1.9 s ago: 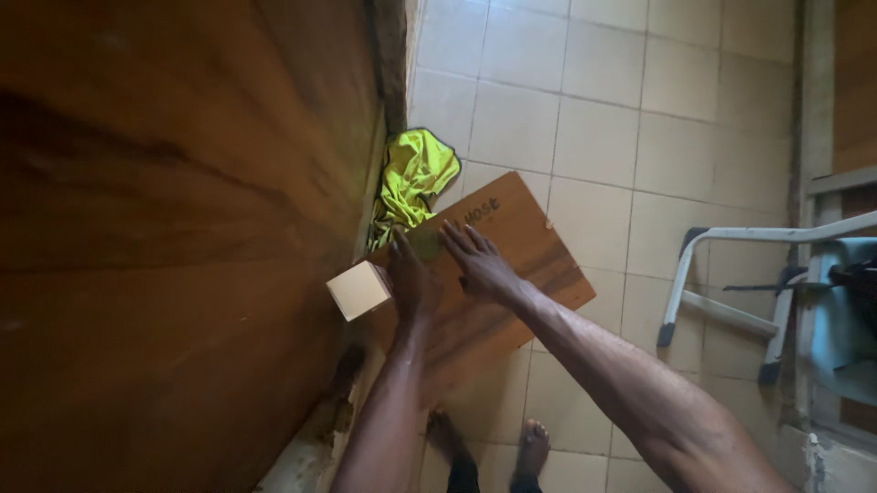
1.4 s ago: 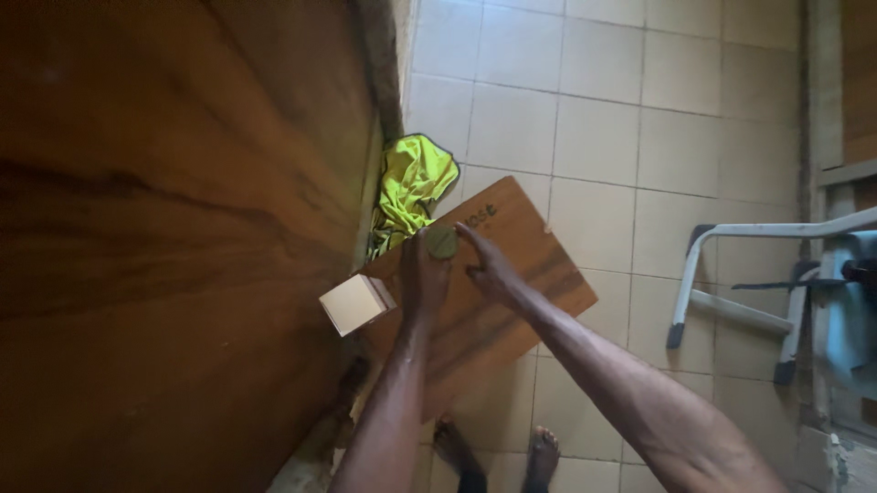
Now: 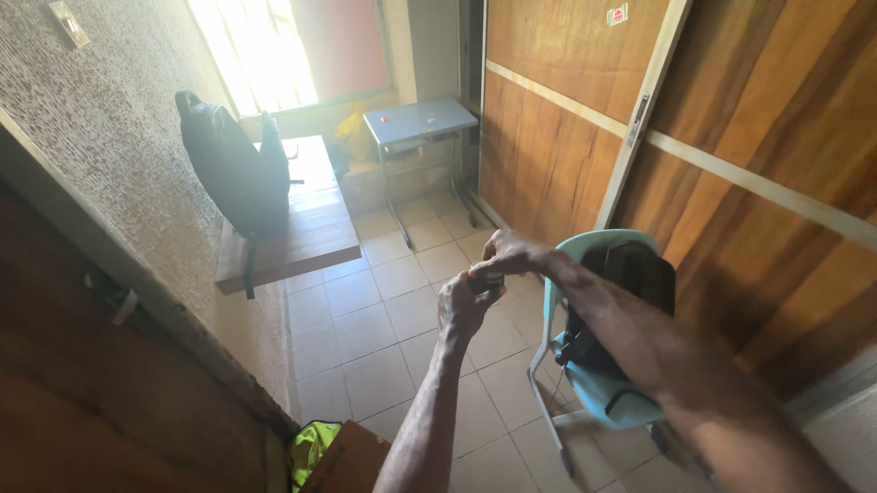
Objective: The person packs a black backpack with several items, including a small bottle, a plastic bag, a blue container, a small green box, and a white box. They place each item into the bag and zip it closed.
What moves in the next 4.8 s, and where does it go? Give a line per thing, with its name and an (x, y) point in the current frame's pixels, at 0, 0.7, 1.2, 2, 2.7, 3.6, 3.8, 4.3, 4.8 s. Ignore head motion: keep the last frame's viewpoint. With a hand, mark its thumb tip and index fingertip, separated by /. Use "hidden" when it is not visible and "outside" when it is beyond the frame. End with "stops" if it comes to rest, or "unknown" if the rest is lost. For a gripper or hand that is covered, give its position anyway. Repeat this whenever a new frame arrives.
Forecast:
small round green jar: (485, 279) (468, 229) (433, 173) (398, 109) (361, 91) (320, 102) (313, 97) (271, 86) (248, 153)
left hand: (504, 289)/(480, 279) (483, 249)/(472, 233) (447, 183)/(437, 173) (395, 118)/(395, 118) (354, 96)/(362, 97) (325, 105)/(307, 99) (319, 99)/(300, 90) (279, 97)/(261, 89) (260, 157)/(234, 156)
right hand: (473, 274)/(489, 266) (477, 241)/(459, 228) (426, 170)/(442, 167) (404, 111)/(388, 103) (360, 83)/(358, 88) (317, 101)/(322, 104) (307, 98)/(313, 102) (269, 93)/(262, 95) (287, 112)/(275, 112)

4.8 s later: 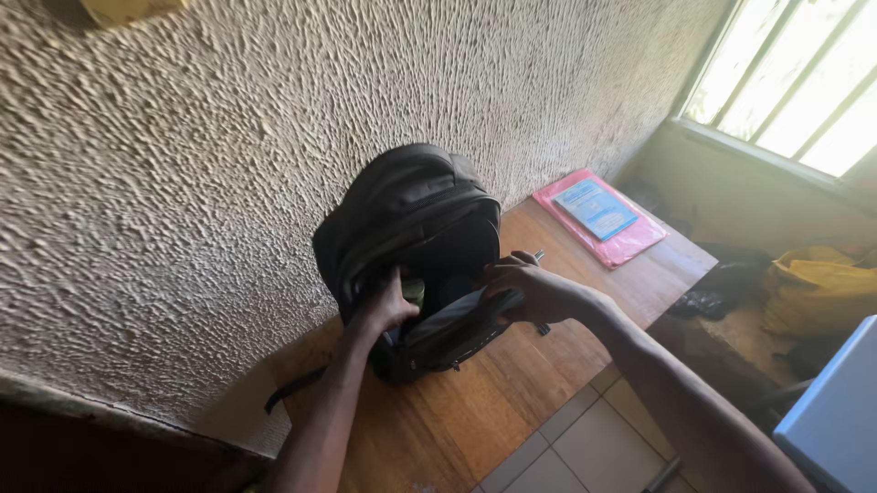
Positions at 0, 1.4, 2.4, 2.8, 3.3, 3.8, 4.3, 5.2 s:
black backpack with round logo: (418, 267) (411, 260) (420, 247) (419, 257) (447, 270) (434, 253) (431, 256) (439, 243)
left hand: (418, 313)/(404, 270) (419, 333)/(400, 325) (425, 309)/(418, 307) (429, 303)/(425, 303) (412, 268)/(412, 265) (374, 233)/(327, 199) (367, 231)/(321, 205) (384, 266)/(340, 226)
right hand: (502, 324)/(484, 302) (493, 229)/(495, 221) (490, 220)/(477, 198) (495, 224)/(483, 202) (544, 229)/(535, 219) (531, 204)/(526, 229) (511, 184)/(504, 203) (407, 250)/(390, 195)

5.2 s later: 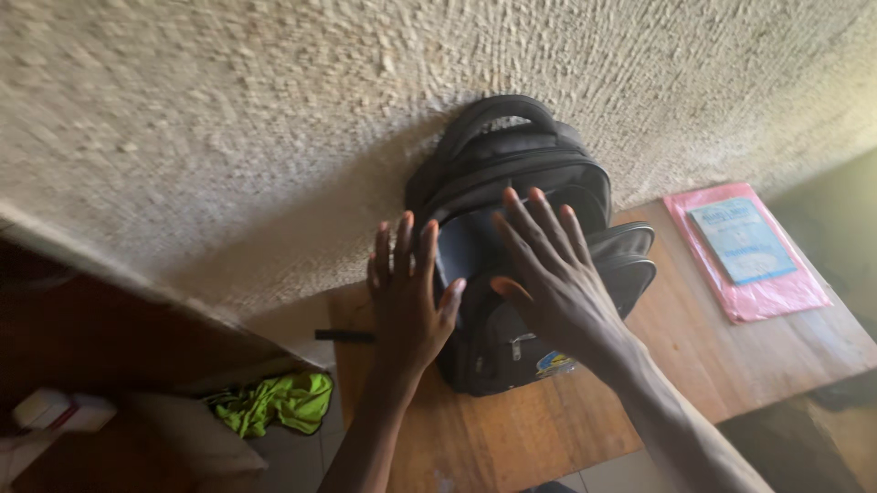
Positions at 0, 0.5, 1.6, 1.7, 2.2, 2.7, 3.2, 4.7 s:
left hand: (461, 283)/(429, 224) (434, 331)/(359, 281) outside/(215, 471) outside/(213, 469) outside/(217, 463) (211, 467)/(175, 412) (119, 422)/(97, 366) outside
right hand: (497, 285)/(502, 214) (427, 325)/(429, 259) outside/(291, 418) outside/(285, 423) outside/(292, 433) (217, 449)/(250, 382) (126, 407)/(170, 350) outside

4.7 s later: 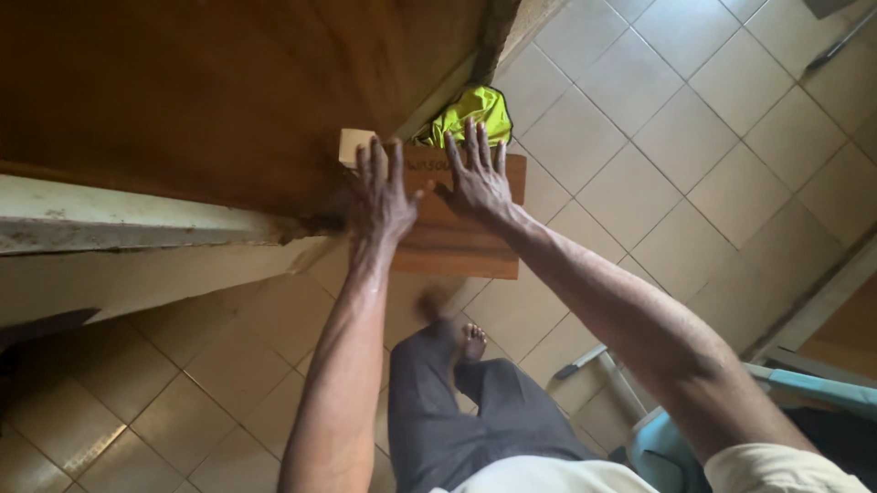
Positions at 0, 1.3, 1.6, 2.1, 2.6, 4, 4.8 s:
white box with red stripe: (356, 149) (413, 177) (469, 177) (612, 171) (815, 260) outside outside
left hand: (420, 190)/(391, 140) (397, 198)/(400, 171) (450, 201)/(445, 168) (577, 218)/(579, 163) (779, 334)/(810, 281) outside outside
right hand: (430, 183)/(451, 127) (412, 197)/(419, 170) (473, 198)/(473, 174) (641, 210)/(620, 178) (862, 307)/(817, 260) outside outside

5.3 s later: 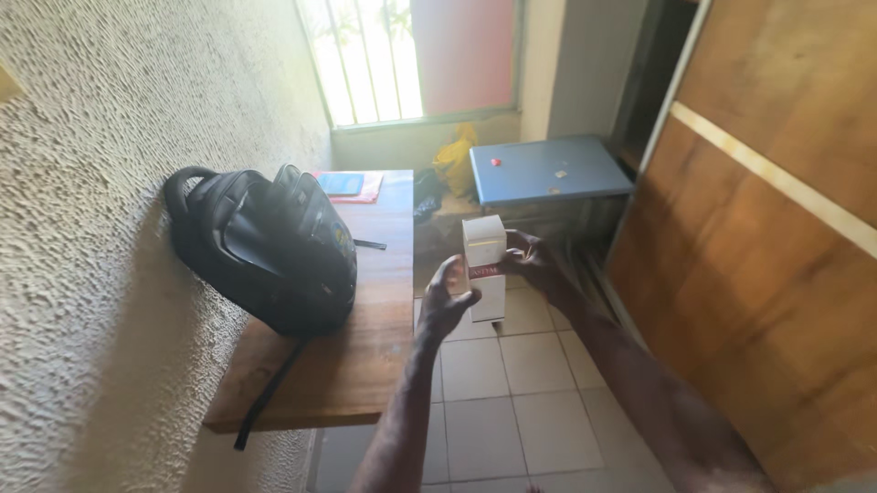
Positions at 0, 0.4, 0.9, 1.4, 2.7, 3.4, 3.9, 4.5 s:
white box with red stripe: (484, 268) (467, 191) (384, 159) (255, 144) (279, 201) (304, 235) (290, 212) (285, 201)
black backpack with round logo: (267, 251) (267, 251) (267, 251) (267, 251) (298, 234) (292, 230) (324, 282) (294, 256)
left hand: (479, 294)/(461, 259) (470, 211)/(450, 192) (392, 154)/(357, 139) (246, 127)/(209, 100) (303, 223)/(287, 203) (316, 254)/(305, 242) (307, 235)/(291, 227) (324, 197)/(316, 185)
right hand: (495, 263)/(490, 236) (479, 181)/(465, 171) (388, 166)/(374, 137) (287, 177)/(255, 167) (360, 188)/(348, 202) (342, 166)/(330, 172) (344, 217)/(345, 225) (347, 216)/(346, 223)

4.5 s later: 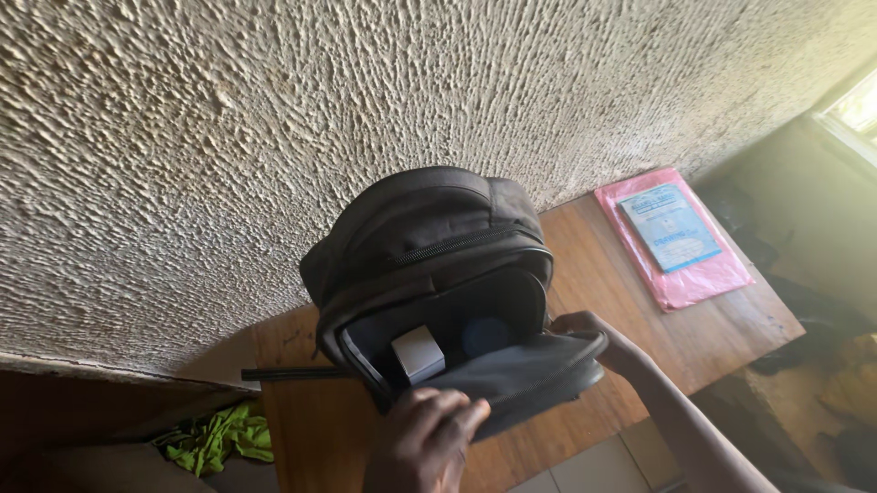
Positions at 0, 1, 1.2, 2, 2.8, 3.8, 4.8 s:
black backpack with round logo: (445, 304) (412, 338) (405, 347) (401, 351) (419, 322) (418, 303) (409, 324)
left hand: (464, 431)/(478, 405) (415, 380)/(419, 356) (413, 376)/(418, 350) (408, 319)/(394, 301) (410, 325)/(395, 300) (408, 319)/(396, 302) (347, 267)/(336, 277)
right hand: (559, 340)/(549, 338) (552, 256)/(541, 261) (528, 255)/(535, 263) (398, 309)/(415, 304) (543, 241)/(545, 246) (549, 252)/(544, 260) (409, 350)/(383, 269)

